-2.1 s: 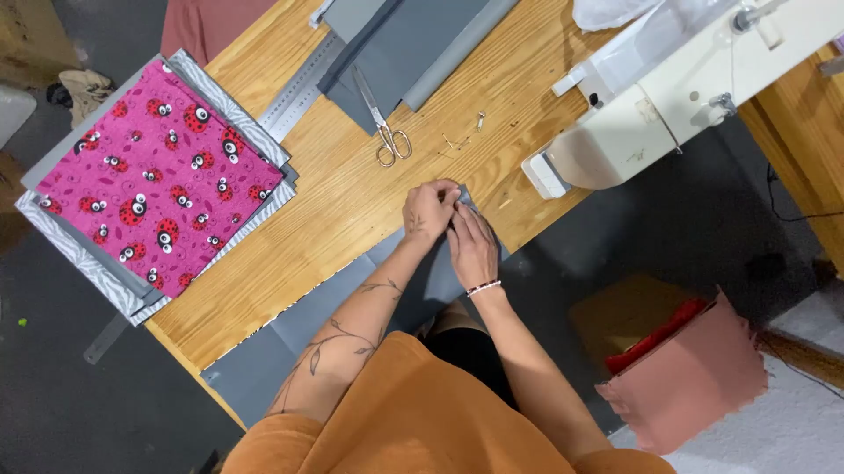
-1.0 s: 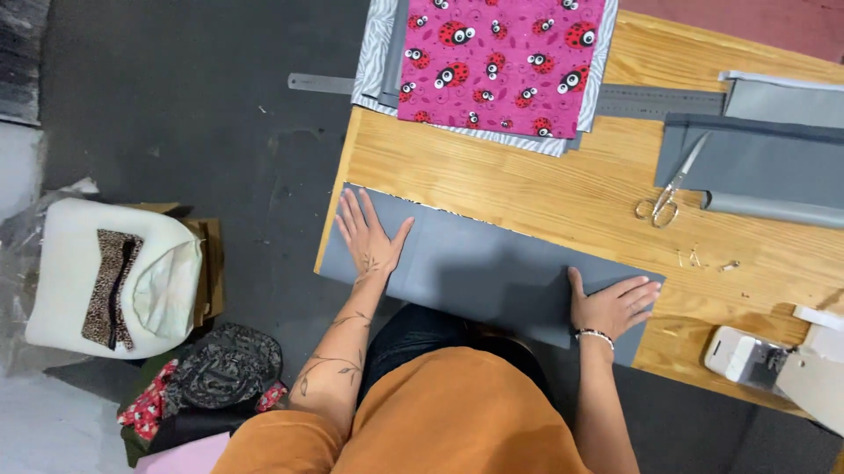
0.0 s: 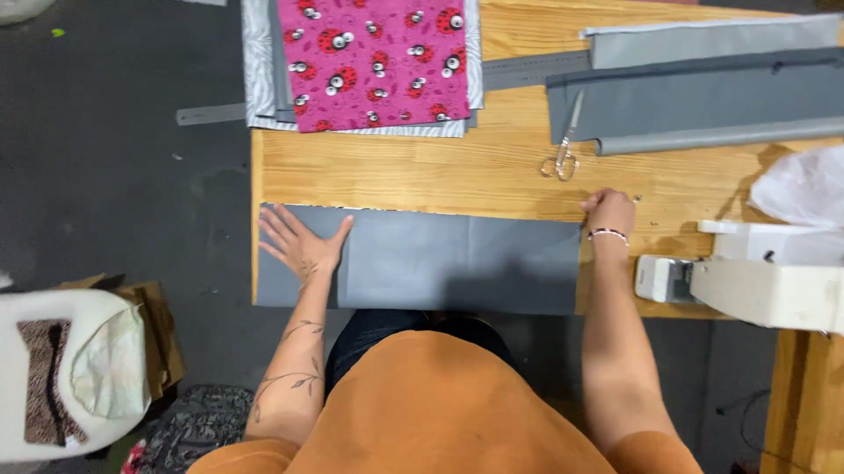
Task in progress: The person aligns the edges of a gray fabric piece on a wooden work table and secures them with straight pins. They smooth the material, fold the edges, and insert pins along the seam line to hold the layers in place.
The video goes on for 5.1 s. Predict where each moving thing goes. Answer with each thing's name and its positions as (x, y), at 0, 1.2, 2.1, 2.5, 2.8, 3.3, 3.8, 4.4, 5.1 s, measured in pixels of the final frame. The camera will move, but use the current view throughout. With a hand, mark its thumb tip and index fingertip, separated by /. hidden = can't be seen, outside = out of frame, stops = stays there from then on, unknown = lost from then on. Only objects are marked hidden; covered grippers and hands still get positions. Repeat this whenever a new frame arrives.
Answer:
straight pin: hidden (366, 213) (353, 214) (347, 214) (347, 213) (345, 216) hidden hidden hidden
left hand: (351, 221)/(275, 204) (349, 220)/(332, 220) (346, 229)/(327, 218) (346, 234)/(330, 219) (346, 236)/(332, 223) (349, 235)/(338, 220) (393, 248)/(353, 215) (403, 253)/(356, 209) (478, 259)/(492, 230)
right hand: (580, 202)/(591, 201) (365, 210)/(369, 209) (359, 215)/(360, 215) (354, 216)/(355, 218) (355, 216)/(355, 217) (349, 219)/(360, 207) (450, 269)/(464, 237) (491, 233)/(563, 229) (491, 229)/(562, 222)

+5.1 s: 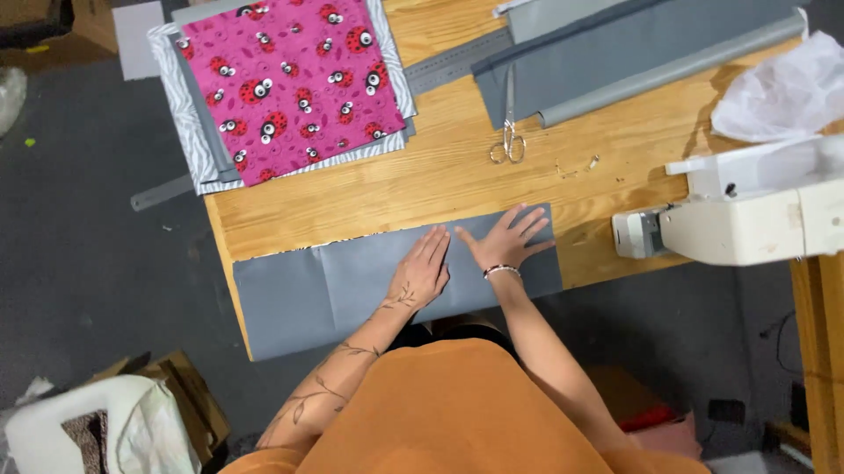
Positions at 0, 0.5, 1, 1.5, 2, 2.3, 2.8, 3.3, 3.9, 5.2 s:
straight pin: hidden hidden hidden (494, 208) (451, 224) (450, 224) (442, 225) (438, 228) hidden hidden
left hand: (445, 265)/(450, 234) (447, 267)/(451, 236) (446, 267)/(450, 237) (447, 267)/(449, 237) (445, 268)/(449, 237) (444, 273)/(442, 239) (436, 269)/(432, 237) (436, 268)/(437, 235) (456, 231)/(454, 211) (271, 208)/(263, 210)
right hand: (455, 230)/(522, 205) (548, 168)/(563, 164) (529, 163)/(536, 164) (491, 206)/(495, 204) (455, 225)/(455, 225) (454, 228)/(456, 227) (448, 227)/(449, 226) (445, 232)/(452, 213) (438, 277)/(444, 249) (487, 266)/(491, 251)

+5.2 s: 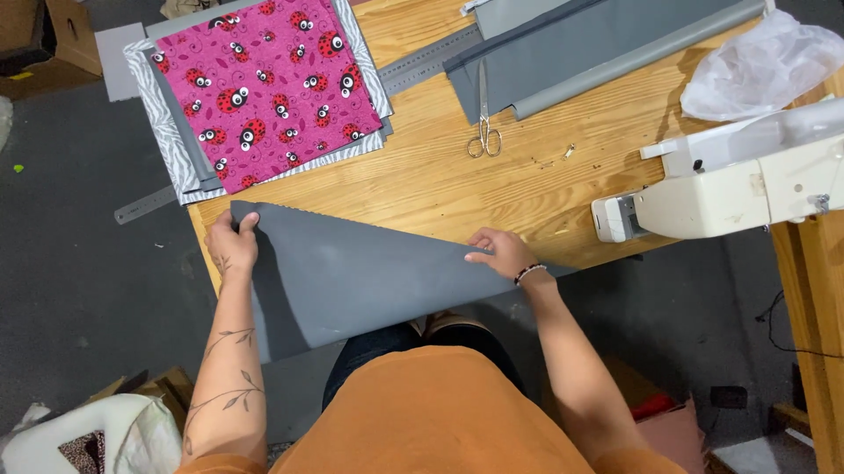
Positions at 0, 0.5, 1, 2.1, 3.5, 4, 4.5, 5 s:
straight pin: hidden hidden hidden hidden hidden (399, 195) (364, 223) (352, 227)
left hand: (252, 214)/(244, 217) (241, 224)/(238, 222) (238, 217)/(225, 220) (319, 228)/(228, 204) (315, 229)/(222, 206) (318, 231)/(251, 206) (328, 230)/(247, 209) (334, 230)/(260, 207)
right hand: (468, 258)/(472, 244) (459, 262)/(457, 248) (443, 235)/(447, 229) (449, 224)/(449, 221) (408, 189)/(417, 178) (399, 197)/(401, 194) (367, 223)/(366, 220) (358, 233)/(357, 232)

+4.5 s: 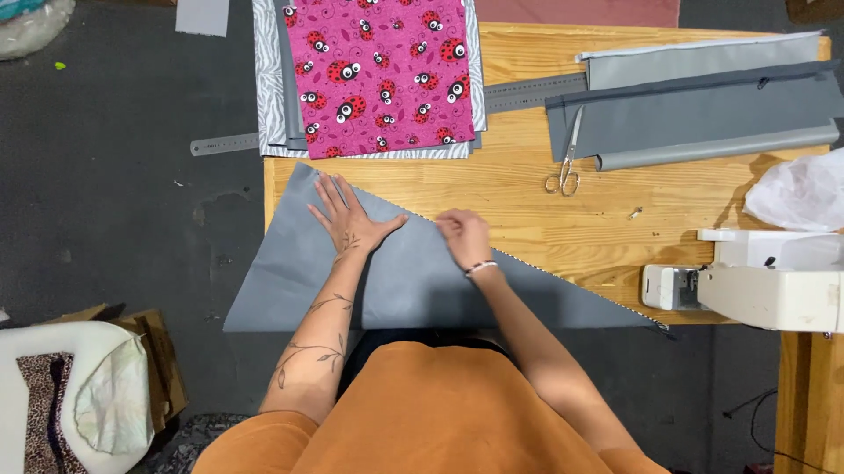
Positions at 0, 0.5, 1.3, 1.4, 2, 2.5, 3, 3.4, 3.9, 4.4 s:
gray fabric panel: (406, 279) (406, 279) (407, 277) (407, 275) (408, 279) (408, 278) (406, 277) (354, 273) (379, 277) (381, 280)
straight pin: (435, 220) (418, 220) (418, 219) (417, 219) (416, 220) (418, 218) hidden hidden hidden hidden
left hand: (407, 217)/(337, 174) (409, 219)/(350, 176) (406, 237)/(399, 217) (409, 241)/(401, 218) (414, 248)/(406, 220) (416, 248)/(410, 219) (439, 258)/(434, 224) (380, 245)/(359, 207) (391, 239)/(351, 203) (430, 250)/(353, 204)
right hand: (437, 221)/(437, 218) (422, 228)/(421, 226) (422, 222)/(421, 222) (421, 224)/(420, 223) (420, 222)/(419, 222) (426, 219)/(434, 210) (478, 200)/(487, 200) (470, 264)/(470, 264) (466, 264)/(476, 266) (470, 249)/(468, 252)

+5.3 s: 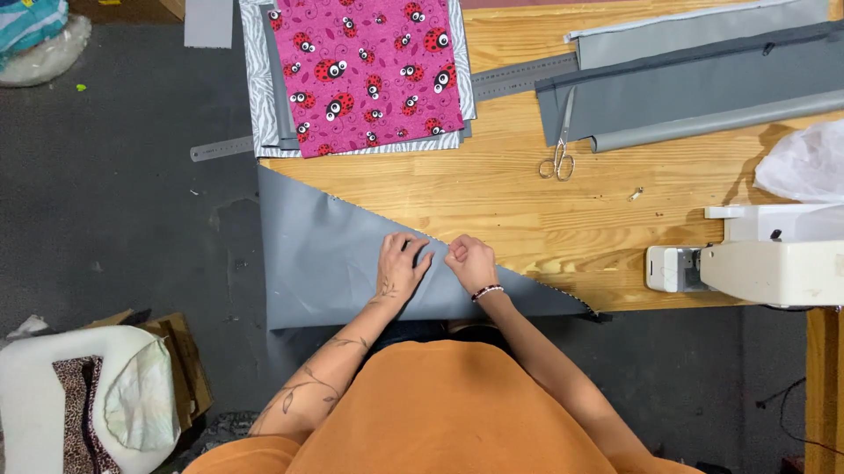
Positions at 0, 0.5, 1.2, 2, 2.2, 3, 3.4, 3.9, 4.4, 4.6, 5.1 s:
gray fabric panel: (372, 276) (372, 276) (365, 274) (366, 273) (358, 276) (391, 274) (396, 273) (394, 273) (400, 272) stops
left hand: (431, 253)/(427, 244) (433, 265)/(431, 243) (431, 274)/(431, 249) (439, 282)/(438, 245) (422, 275)/(420, 241) (379, 253)/(373, 221) (381, 252)/(372, 220) (381, 253)/(371, 220) (502, 232)/(491, 227) (519, 243)/(520, 236) (538, 236)/(534, 230)
right hand: (450, 254)/(452, 254) (451, 251)/(451, 250) (444, 248)/(444, 248) (460, 191)/(467, 174) (458, 182)/(463, 181) (538, 228)/(551, 213) (541, 246)/(538, 246) (535, 238)/(537, 237) stops

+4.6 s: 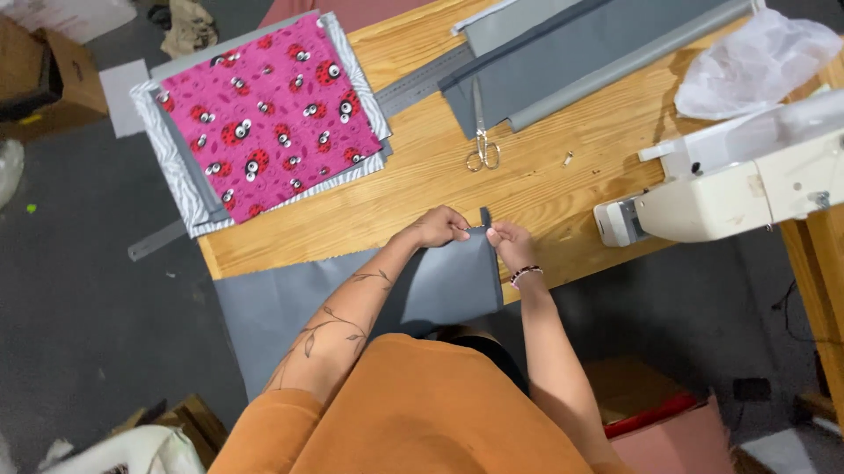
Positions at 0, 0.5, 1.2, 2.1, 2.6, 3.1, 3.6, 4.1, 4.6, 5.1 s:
gray fabric panel: (363, 303) (363, 297) (368, 306) (363, 304) (363, 307) (359, 340) (283, 387) (264, 393) (312, 347) (332, 330)
left hand: (470, 239)/(470, 231) (486, 226)/(482, 221) (494, 232)/(494, 228) (396, 291)/(371, 261) (400, 293)/(363, 258) (434, 278)/(418, 283) (74, 391)/(65, 445) (47, 373)/(55, 409) (118, 314)/(113, 328) (142, 321)/(153, 342)
right hand: (487, 230)/(490, 226) (488, 233)/(491, 227) (491, 246)/(496, 238) (490, 226)/(496, 223) (494, 229)/(500, 224) (456, 295)/(451, 261) (473, 326)/(480, 306) (469, 346)/(466, 334) (468, 307)/(467, 288) (495, 256)/(493, 242)

